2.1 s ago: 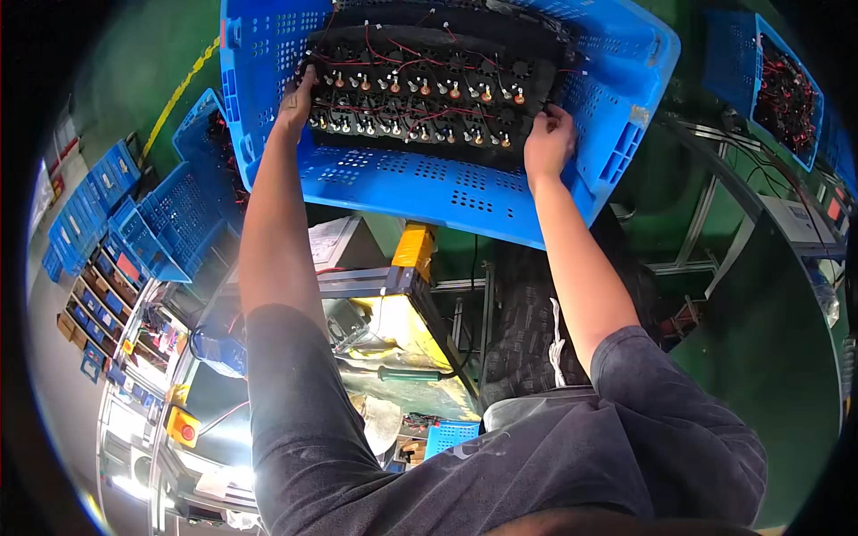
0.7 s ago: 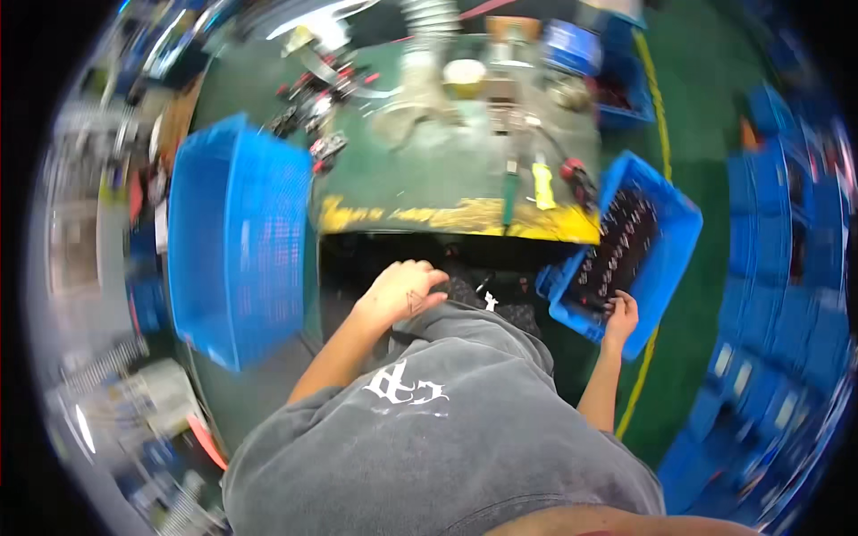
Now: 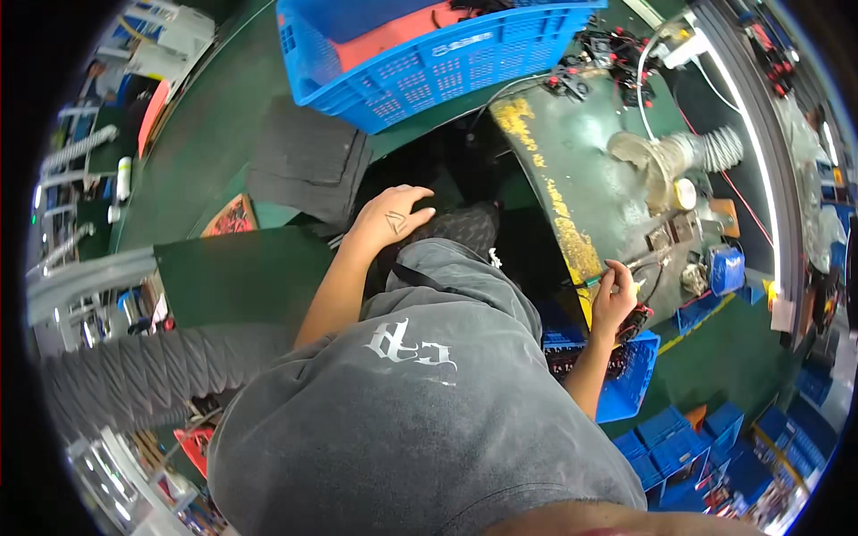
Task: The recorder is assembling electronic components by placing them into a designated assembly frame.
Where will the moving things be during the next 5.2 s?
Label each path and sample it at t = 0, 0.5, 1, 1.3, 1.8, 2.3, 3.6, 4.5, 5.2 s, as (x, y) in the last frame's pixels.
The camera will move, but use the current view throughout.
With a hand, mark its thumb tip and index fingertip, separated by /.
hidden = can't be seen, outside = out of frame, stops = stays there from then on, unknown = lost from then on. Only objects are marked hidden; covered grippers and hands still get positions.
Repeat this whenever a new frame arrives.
dark grey foam sheet: (306, 161) (299, 165) (307, 169) (297, 174) (295, 187) (315, 171) (307, 164) (274, 154) outside
left hand: (430, 212)/(428, 192) (320, 195)/(322, 204) (315, 201)/(318, 211) (294, 208)/(294, 208) (293, 229)/(288, 234) (328, 210)/(324, 216) (314, 204)/(313, 209) (223, 199)/(220, 200) (192, 84)/(181, 73)
right hand: (614, 269)/(612, 262) (612, 258)/(609, 252) (607, 212)/(602, 208) (593, 200)/(588, 196) (597, 207)/(592, 204) (598, 221)/(594, 217) (601, 215)/(598, 213) (585, 207)/(584, 205) (561, 206)/(562, 186)

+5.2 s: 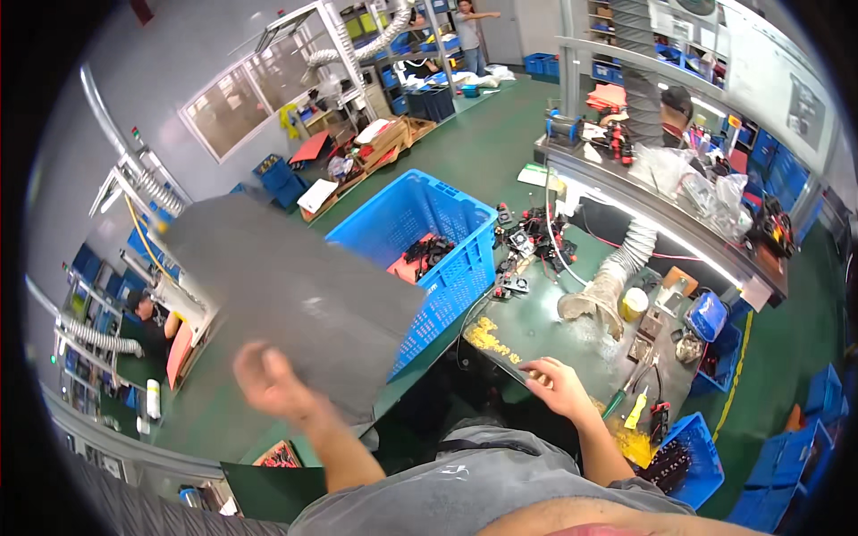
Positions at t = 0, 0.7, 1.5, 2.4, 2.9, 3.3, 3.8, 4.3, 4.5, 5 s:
dark grey foam sheet: (298, 297) (560, 349) (535, 411) (540, 366) (544, 361) (535, 380) (532, 382) (543, 385) (550, 374) (552, 359)
left hand: (269, 351)/(260, 342) (548, 394)/(542, 387) (467, 370)/(463, 356) (479, 350)/(475, 325) (481, 325)/(476, 334) (480, 337)/(463, 339) (475, 352)/(463, 343) (490, 347)/(486, 337) (497, 338)/(494, 329) (501, 338)/(499, 317)
right hand: (532, 380)/(527, 366) (592, 424)/(598, 405) (597, 455)/(599, 439) (591, 427)/(607, 413) (608, 414)/(605, 423) (600, 417)/(597, 432) (585, 428)/(596, 441) (594, 445)/(600, 454) (599, 425)/(608, 435) (564, 413)/(577, 398)

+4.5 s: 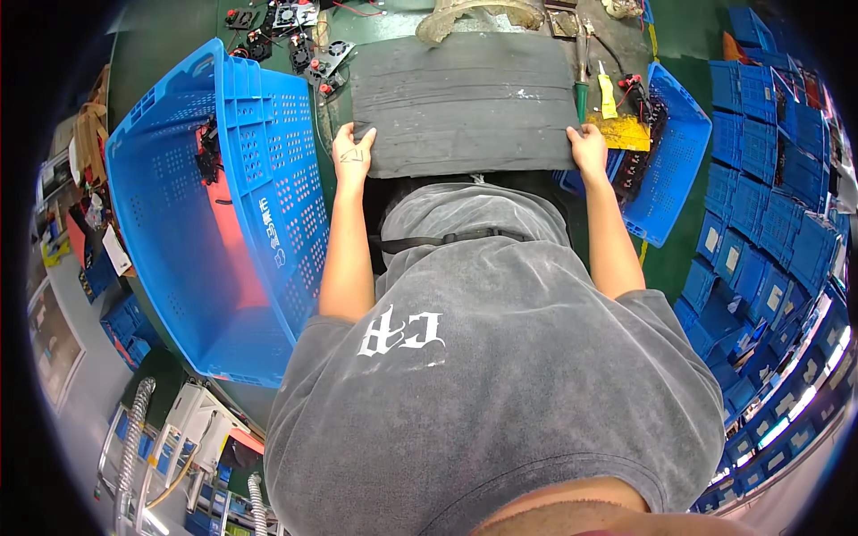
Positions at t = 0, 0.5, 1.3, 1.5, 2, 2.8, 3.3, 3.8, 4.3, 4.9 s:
left hand: (375, 129)/(359, 122) (382, 131)/(356, 115) (203, 264)/(188, 252) (237, 189)/(230, 176) (253, 129)/(241, 105) (243, 97)/(236, 86) (231, 127)/(230, 108) (260, 107)/(253, 98) (226, 136)/(219, 129) (211, 139)/(200, 138)
right hand: (567, 125)/(581, 128) (523, 141)/(525, 117) (497, 155)/(465, 112) (503, 161)/(474, 129) (525, 147)/(514, 112) (529, 152)/(531, 121) (520, 150)/(525, 123) (518, 158)/(527, 133) (531, 158)/(539, 133) (528, 153)/(535, 128)

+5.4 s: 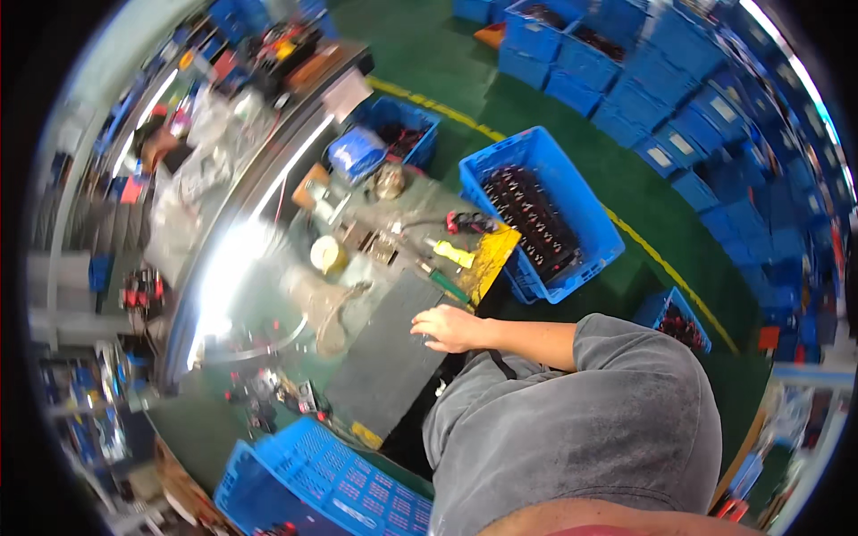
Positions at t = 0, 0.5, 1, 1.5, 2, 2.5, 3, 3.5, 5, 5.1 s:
small fan module with red wire: hidden (342, 443) (389, 359) (403, 359) (382, 388) (351, 399) (350, 387) stops
small fan module with red wire: hidden (369, 443) (408, 354) (426, 324) (435, 314) (431, 316) (446, 318) (390, 351) (354, 377) (358, 378)
small fan module with red wire: hidden (300, 457) (362, 363) stops
small fan module with red wire: hidden (368, 420) (395, 337) (406, 322) (418, 321) (418, 315) (435, 329) (407, 354) stops
left hand: outside (340, 454)/(324, 457) (381, 356)/(377, 353) (398, 369)/(393, 361) (371, 398)/(365, 393) (355, 409)/(350, 406) (355, 392)/(356, 391) stops
right hand: (426, 349)/(412, 335) (392, 386)/(364, 380) (405, 346)/(392, 331) (419, 318)/(409, 306) (430, 309)/(419, 296) (428, 309)/(419, 303) (433, 305)/(429, 303) (395, 342)/(388, 334) (370, 387)/(350, 385) (370, 384)/(353, 380)

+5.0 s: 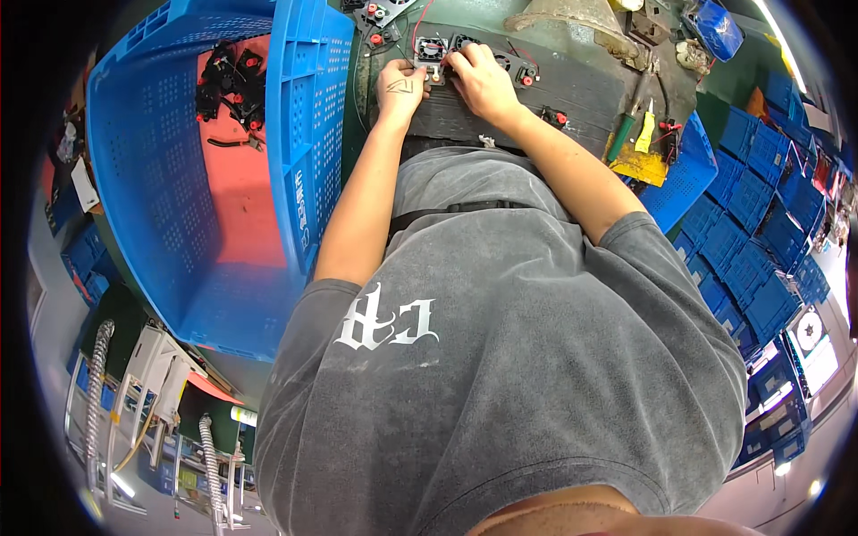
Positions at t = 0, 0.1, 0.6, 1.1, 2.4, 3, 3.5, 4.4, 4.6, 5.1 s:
small fan module with red wire: (460, 56) (459, 61) (468, 56) (468, 61) (476, 57) (477, 52) (464, 60) stops
left hand: (423, 66)/(416, 65) (421, 66)/(412, 65) (433, 54)/(426, 63) (437, 35)/(436, 40) (418, 48)/(410, 46) (416, 43)/(404, 43) (402, 46)/(390, 39) (418, 84)/(427, 40) (423, 87)/(427, 37) (474, 74)/(472, 44)
right hand: (452, 80)/(447, 56) (458, 79)/(455, 56) (458, 70)/(465, 50) (463, 89)/(461, 72) (469, 81)/(467, 63) (469, 80)/(468, 63) (450, 85)/(444, 71) (452, 85)/(444, 70) (503, 83)/(505, 64) (517, 84)/(527, 59)

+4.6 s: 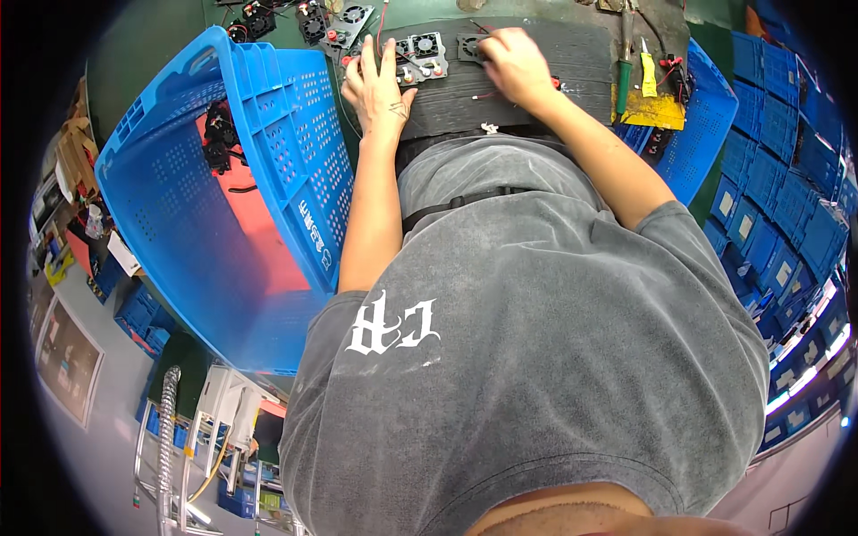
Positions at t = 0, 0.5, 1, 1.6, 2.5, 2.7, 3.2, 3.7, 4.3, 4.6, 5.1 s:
small fan module with red wire: (479, 48) (483, 51) (471, 67) (482, 52) (452, 48) stops
small fan module with red wire: (554, 84) (554, 84) (554, 84) (554, 84) (554, 84) (554, 84) (545, 95) (528, 88) (502, 60) (487, 46) (482, 44)
left hand: (413, 90)/(396, 42) (453, 64)/(440, 36) (447, 49)/(449, 50) (435, 60)/(437, 52) (381, 53)/(384, 47) (392, 62)/(393, 47) (466, 93)/(466, 79) (490, 81)/(501, 96) (446, 63)/(444, 62) (406, 29)/(406, 27) (409, 33)/(406, 28)
right hand: (487, 64)/(481, 45) (503, 61)/(502, 34) (486, 82)/(469, 57) (482, 76)/(479, 52) (456, 75)/(448, 55) (463, 75)/(457, 49) (544, 93)/(545, 71) (538, 98)/(534, 79) (510, 89)/(503, 71) (493, 70)/(486, 52) (490, 71)/(482, 52)

